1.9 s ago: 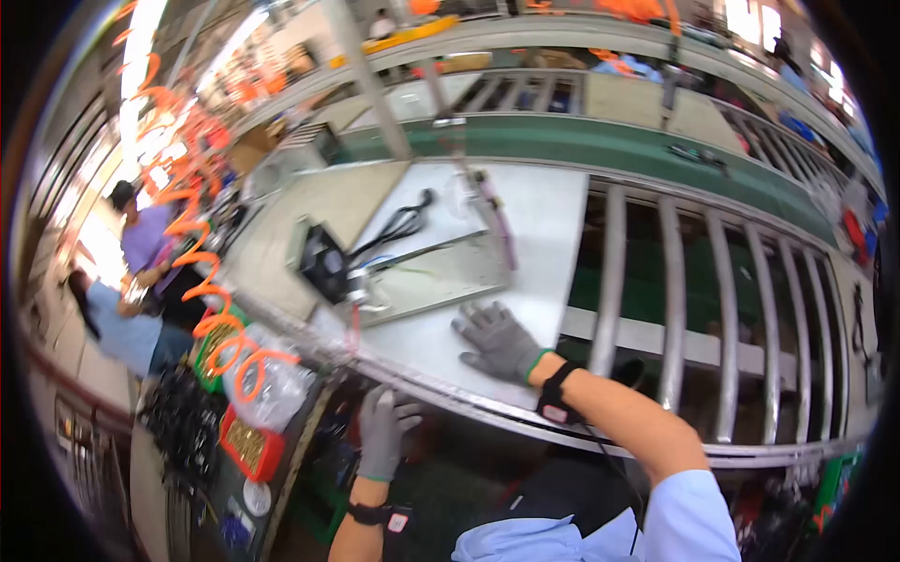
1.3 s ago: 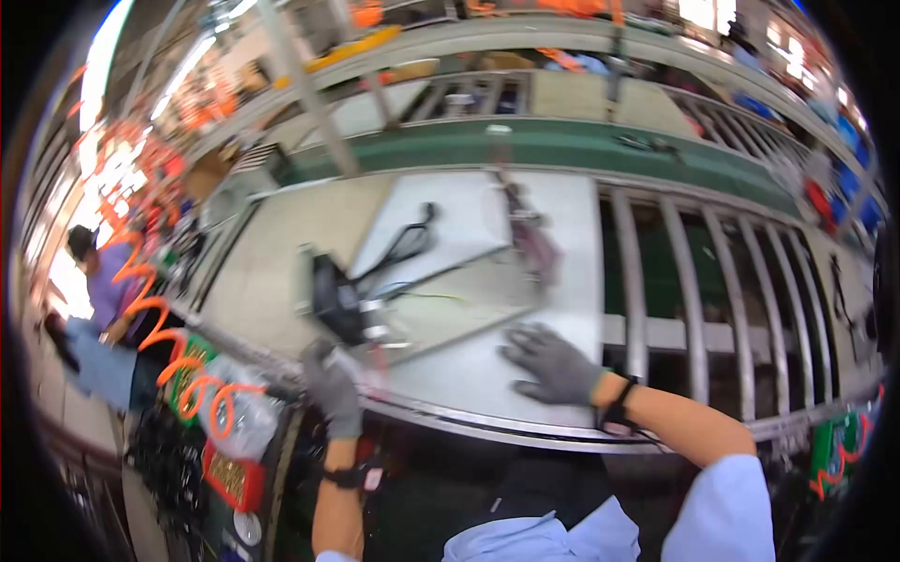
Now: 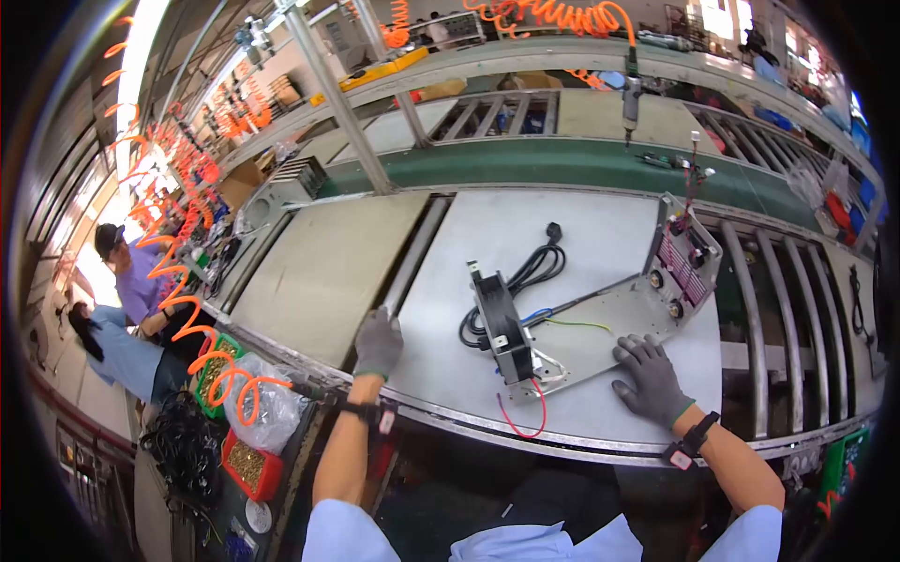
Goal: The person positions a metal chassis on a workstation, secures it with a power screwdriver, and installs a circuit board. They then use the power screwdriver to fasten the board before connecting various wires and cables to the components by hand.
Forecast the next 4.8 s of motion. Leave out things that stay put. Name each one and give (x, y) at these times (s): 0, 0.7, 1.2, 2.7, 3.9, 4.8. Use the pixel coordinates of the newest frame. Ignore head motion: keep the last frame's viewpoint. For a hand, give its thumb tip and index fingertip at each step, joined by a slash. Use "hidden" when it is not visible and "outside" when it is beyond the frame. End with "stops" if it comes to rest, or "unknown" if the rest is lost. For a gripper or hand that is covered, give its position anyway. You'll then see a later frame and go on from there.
grey metal chassis with fan and wires: (598, 323) (620, 332) (619, 389) (602, 369) stops
white pallet board: (555, 302) (576, 305) (588, 301) stops
left hand: (393, 322)/(383, 310) (473, 382)/(447, 351) (536, 379)/(521, 346) (501, 318)/(516, 333) (253, 467)/(247, 458) (253, 459)/(253, 456)
right hand: (619, 384)/(621, 352) (641, 375)/(646, 361) (641, 427)/(658, 420) (583, 385)/(579, 387) (583, 384)/(590, 360) (589, 383)/(598, 356)

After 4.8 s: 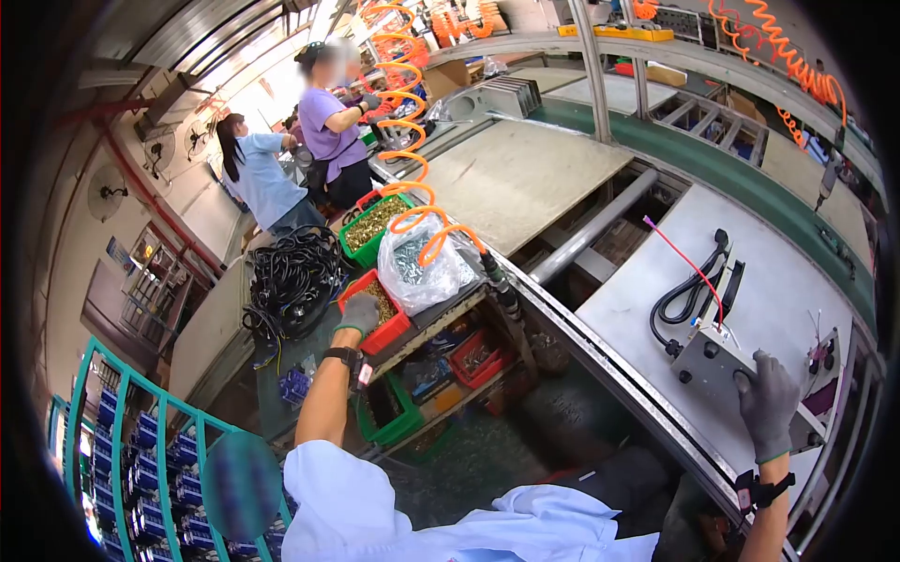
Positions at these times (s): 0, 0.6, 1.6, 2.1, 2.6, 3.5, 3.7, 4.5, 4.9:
silver pneumatic screwdriver with red hose: hidden hidden hidden hidden (711, 543) (652, 466) (632, 450) (651, 443) (668, 454)
left hand: (375, 311)/(375, 308) (373, 309)/(369, 309) (725, 430)/(727, 422) (716, 420)/(718, 412) (721, 414)/(724, 414) (650, 382)/(646, 394) (626, 380)/(626, 394) (413, 271)/(411, 267) (413, 258)/(409, 255)

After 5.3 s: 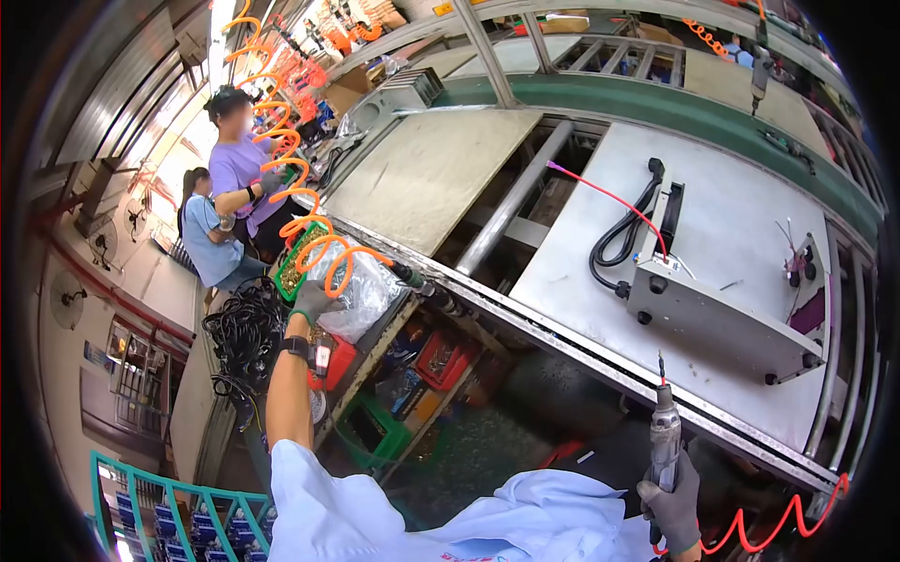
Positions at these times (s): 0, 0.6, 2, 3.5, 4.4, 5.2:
silver pneumatic screwdriver with red hose: (665, 440) (699, 453) (717, 441) (742, 435) (739, 431) (718, 470)
left hand: (341, 298)/(338, 292) (488, 345)/(496, 338) (346, 301)/(341, 304) (780, 321)/(769, 315) (778, 329)/(760, 325) (720, 380)/(720, 373)
right hand: (644, 488)/(656, 463) (674, 491)/(687, 468) (688, 486)/(705, 452) (713, 466)/(719, 461) (721, 456)/(712, 462) (694, 496)/(698, 492)

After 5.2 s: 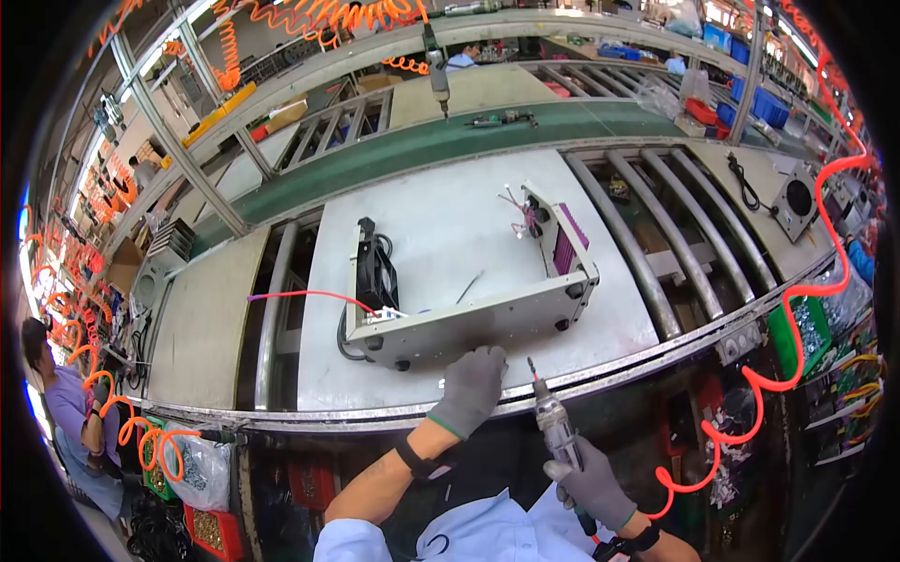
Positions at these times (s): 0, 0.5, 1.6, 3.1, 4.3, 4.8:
silver pneumatic screwdriver with red hose: (557, 433) (534, 450) (523, 430) (446, 427) (445, 428) (498, 433)
left hand: (504, 365)/(499, 361) (491, 378)/(492, 383) (458, 378)/(457, 372) (422, 315)/(417, 318) (426, 313)/(420, 319) (399, 315)/(404, 318)
right hand: (549, 467)/(557, 458) (532, 488)/(542, 466) (517, 465)/(524, 455) (441, 455)/(447, 461) (439, 453)/(439, 457) (493, 466)/(498, 463)

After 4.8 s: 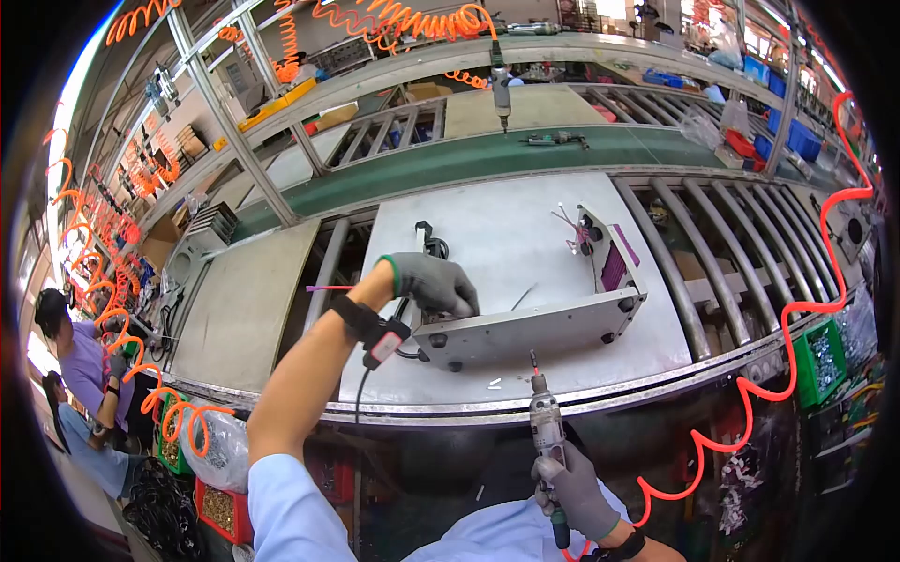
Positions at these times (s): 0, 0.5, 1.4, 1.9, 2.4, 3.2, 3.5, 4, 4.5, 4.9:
silver pneumatic screwdriver with red hose: (547, 433) (568, 431) (572, 441) (572, 450) (569, 469) (589, 411) (585, 409) stops
left hand: (463, 314)/(466, 318) (395, 239)/(400, 238) (528, 379)/(529, 371) (532, 379)/(533, 380) (525, 404)/(529, 416) (533, 345)/(537, 329) (552, 269)/(553, 273) (558, 319)/(556, 322) (564, 327)/(563, 333) (561, 334)/(556, 339)
right hand: (540, 463)/(542, 462) (559, 461)/(561, 460) (562, 470)/(567, 464) (565, 482)/(573, 469) (568, 501)/(575, 479) (584, 437)/(587, 436) (577, 437)/(581, 438) (579, 434)/(578, 430) stops

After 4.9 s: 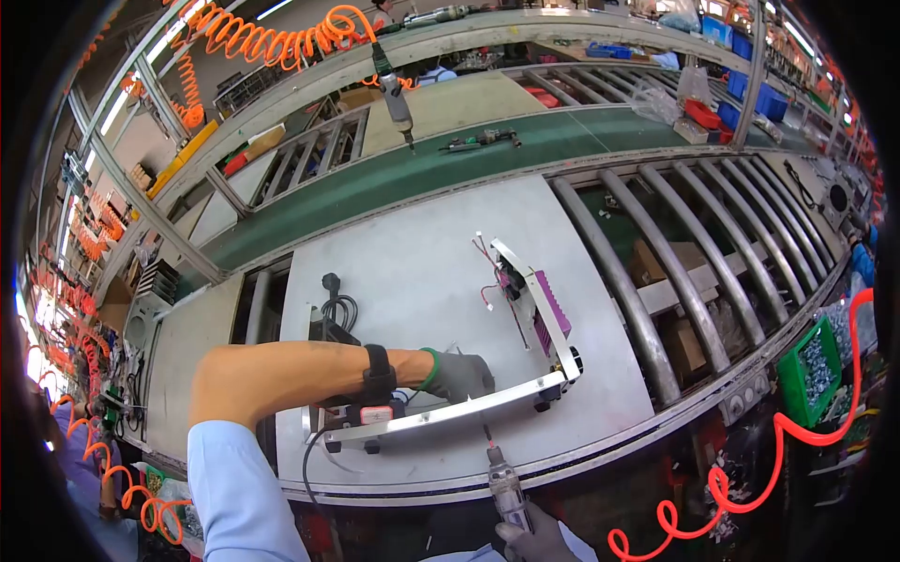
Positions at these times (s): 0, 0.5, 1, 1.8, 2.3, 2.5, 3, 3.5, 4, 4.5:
silver pneumatic screwdriver with red hose: (506, 496) (504, 495) (501, 496) (494, 528) (469, 547) (470, 544) (458, 546) (457, 525) (447, 517) (438, 513)
left hand: (485, 406)/(484, 405) (465, 409)/(472, 406) (468, 410)/(473, 403) (446, 464)/(442, 461) (432, 470)/(440, 467) (421, 479)/(427, 486) (405, 487)/(420, 492) (410, 472)/(404, 468) (337, 437)/(349, 429) (410, 405)/(402, 400)
right hand: (501, 527)/(503, 516) (500, 526)/(501, 520) (494, 525)/(501, 523) (486, 560)/(496, 548) outside outside/(478, 560) outside (451, 557)/(462, 545) (437, 545)/(448, 532) (431, 541)/(439, 534)

